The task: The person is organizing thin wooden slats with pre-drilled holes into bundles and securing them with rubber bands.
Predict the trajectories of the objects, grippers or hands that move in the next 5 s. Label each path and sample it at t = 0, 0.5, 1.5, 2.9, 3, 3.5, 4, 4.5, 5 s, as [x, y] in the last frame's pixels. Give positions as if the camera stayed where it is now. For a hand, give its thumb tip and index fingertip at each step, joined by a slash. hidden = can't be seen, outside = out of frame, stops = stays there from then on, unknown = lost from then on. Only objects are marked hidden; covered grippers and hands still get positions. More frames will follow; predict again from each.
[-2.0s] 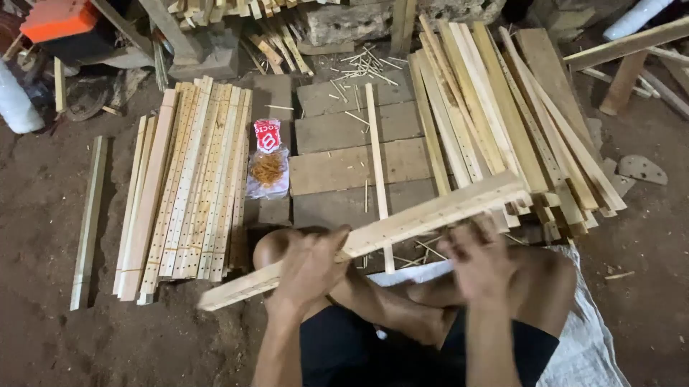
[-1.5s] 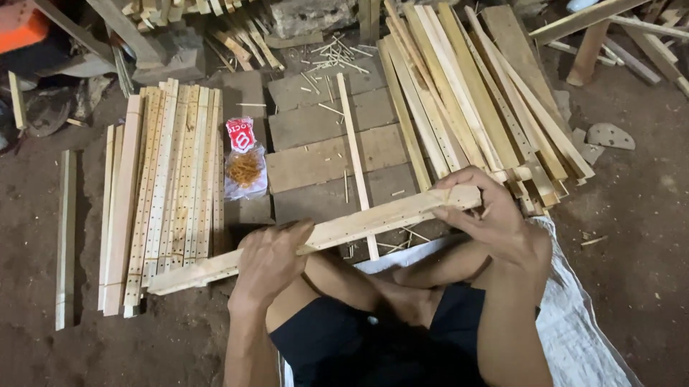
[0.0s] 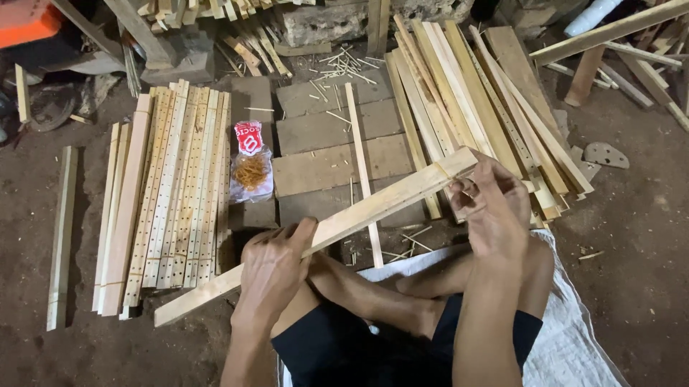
pale drilled wooden slat bundle: [315, 236] [296, 243] [322, 247] [181, 175] [141, 213] [254, 219] [268, 265] [236, 273] [227, 257]
orange rubber band: [446, 174] [430, 178] [427, 178] hidden hidden [116, 218] [138, 311] hidden hidden
left hand: [304, 248]/[302, 232] [295, 245]/[299, 240] [314, 265]/[310, 235] [279, 231]/[263, 199] [233, 205]/[234, 208] [314, 233]/[311, 238] [302, 249]/[304, 250] [260, 249]/[247, 250] [246, 243]/[240, 231]
right hand: [484, 164]/[476, 155] [442, 160]/[447, 157] [420, 192]/[410, 180] [368, 232]/[360, 198] [336, 274]/[340, 211] [349, 233]/[342, 219] [336, 245]/[328, 234] [302, 150]/[303, 151] [260, 161]/[256, 151]

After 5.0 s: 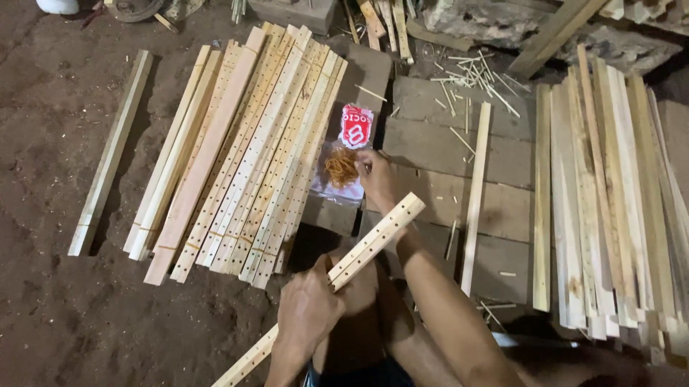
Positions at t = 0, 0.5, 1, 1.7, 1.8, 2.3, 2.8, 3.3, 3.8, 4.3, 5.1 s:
pale drilled wooden slat bundle: [312, 296] [311, 292] [379, 353] outside outside outside outside outside outside outside outside
orange rubber band: hidden [363, 159] [436, 211] [627, 349] [671, 381] outside outside outside [653, 371] outside outside
left hand: [339, 286]/[334, 266] [336, 287]/[317, 258] [400, 322]/[386, 302] [449, 371]/[441, 321] [461, 374]/[448, 341] outside/[469, 366] [471, 382]/[451, 336] [459, 385]/[452, 341] [460, 386]/[461, 342] outside/[462, 351] outside
right hand: [359, 167]/[358, 155] [366, 161]/[365, 156] [410, 311]/[403, 283] [622, 370]/[634, 349] outside/[678, 351] outside outside outside [678, 365]/[674, 356] outside/[609, 373] outside/[636, 376]

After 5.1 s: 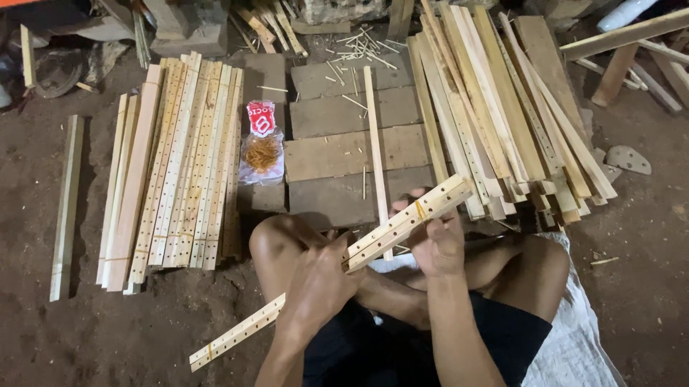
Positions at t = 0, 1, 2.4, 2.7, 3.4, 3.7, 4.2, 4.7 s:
pale drilled wooden slat bundle: [328, 273] [314, 286] [159, 161] [146, 170] [96, 183] stops
orange rubber band: [210, 352] [169, 372] [55, 256] hidden hidden hidden hidden hidden
orange rubber band: [421, 211] [375, 212] hidden hidden hidden hidden hidden hidden
left hand: [355, 270]/[350, 257] [323, 279]/[308, 255] [87, 195]/[73, 178] [92, 195]/[76, 180] [120, 179]/[106, 167] [154, 181]/[136, 161] [287, 177]/[280, 162] [438, 193]/[434, 173]
right hand: [430, 228]/[418, 191] [386, 225]/[366, 212] [73, 161]/[114, 134] [81, 164]/[113, 139] [99, 164]/[103, 147] [137, 157]/[136, 143] [304, 171]/[301, 158] [460, 180]/[462, 168]

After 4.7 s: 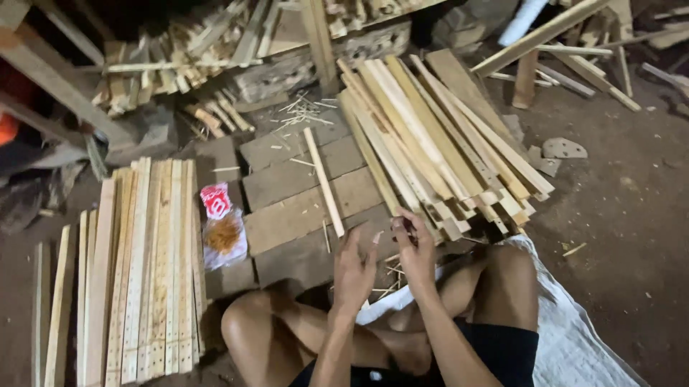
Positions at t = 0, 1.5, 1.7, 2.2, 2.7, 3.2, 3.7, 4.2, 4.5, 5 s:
yellowish drilled wooden slat bundle: [434, 127] [426, 127] [404, 147] [406, 170] [395, 173] [390, 173] [392, 179] [373, 180] [357, 185] [364, 185]
left hand: [375, 243]/[369, 224] [439, 181]/[424, 180] [405, 184]/[430, 190] [401, 191]/[421, 217] [404, 199]/[407, 194] [400, 197]/[404, 201] [399, 207]/[407, 207] [387, 234]/[393, 234] [369, 239]/[370, 235] [368, 257]/[371, 253]
right hand: [397, 224]/[397, 210] [462, 217]/[458, 201] [444, 249]/[432, 230] [445, 241]/[441, 232] [437, 189]/[437, 177] [431, 202]/[432, 185] [424, 274]/[423, 256] [396, 312]/[401, 289] [388, 330]/[393, 300] [396, 294]/[397, 269]

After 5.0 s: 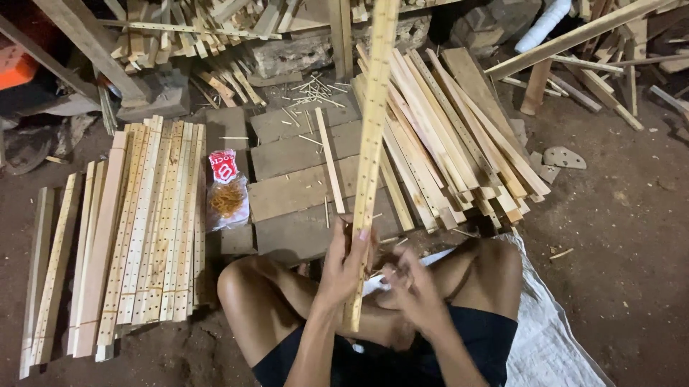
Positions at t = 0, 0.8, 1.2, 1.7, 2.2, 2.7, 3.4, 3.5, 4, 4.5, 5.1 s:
yellowish drilled wooden slat bundle: [369, 161] [338, 241] [319, 264] [298, 270] [240, 286] [184, 290] [217, 256] [237, 252] [343, 246] [335, 264] [316, 260]
orange rubber band: hidden hidden hidden hidden hidden hidden hidden hidden hidden [463, 208] [406, 213]
left hand: [364, 231]/[367, 229] [322, 261]/[325, 250] [320, 285]/[309, 261] [305, 284]/[297, 263] [250, 295]/[242, 284] [186, 293]/[187, 265] [218, 270]/[206, 259] [237, 263]/[224, 229] [337, 263]/[330, 240] [338, 275]/[333, 245] [309, 274]/[307, 245]
right hand: [385, 272]/[389, 250] [345, 236]/[354, 210] [406, 219]/[441, 188] [399, 218]/[426, 191] [298, 224]/[295, 216] [233, 195]/[225, 187] [292, 228]/[299, 206] [294, 240]/[295, 221] [377, 256]/[377, 246] [461, 227]/[474, 193] [412, 268]/[413, 273]

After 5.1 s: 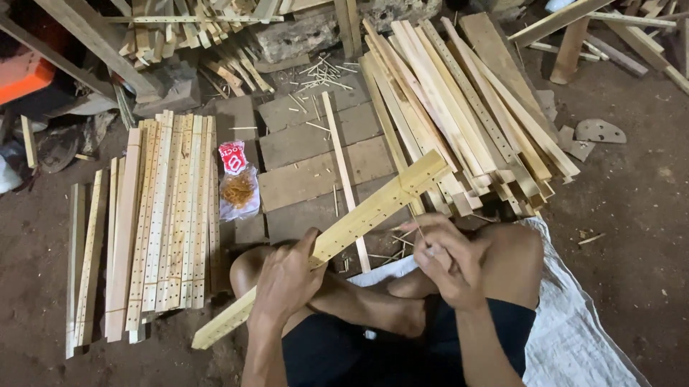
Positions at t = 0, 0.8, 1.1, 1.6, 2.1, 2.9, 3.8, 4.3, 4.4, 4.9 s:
yellowish drilled wooden slat bundle: [322, 249] [298, 273] [297, 270] [305, 272] [302, 277] [293, 280] [220, 302] [217, 300] [216, 301] [209, 261]
orange rubber band: [409, 199] [410, 197] [415, 200] [403, 201] [391, 197] [372, 205] [264, 205] [253, 207] [251, 207] [225, 175]
left hand: [315, 263]/[312, 234] [310, 271]/[309, 248] [312, 272]/[308, 242] [309, 279]/[307, 247] [308, 283]/[306, 255] [300, 289]/[294, 263] [223, 307]/[214, 283] [220, 303]/[208, 280] [218, 305]/[207, 282] [214, 274]/[192, 248]
right hand: [416, 256]/[418, 261] [433, 185]/[422, 170] [423, 186]/[425, 182] [427, 206]/[430, 213] [409, 209]/[399, 202] [383, 204]/[405, 164] [251, 200]/[252, 198] [216, 184]/[217, 183] [220, 180]/[217, 179] [233, 218]/[241, 204]

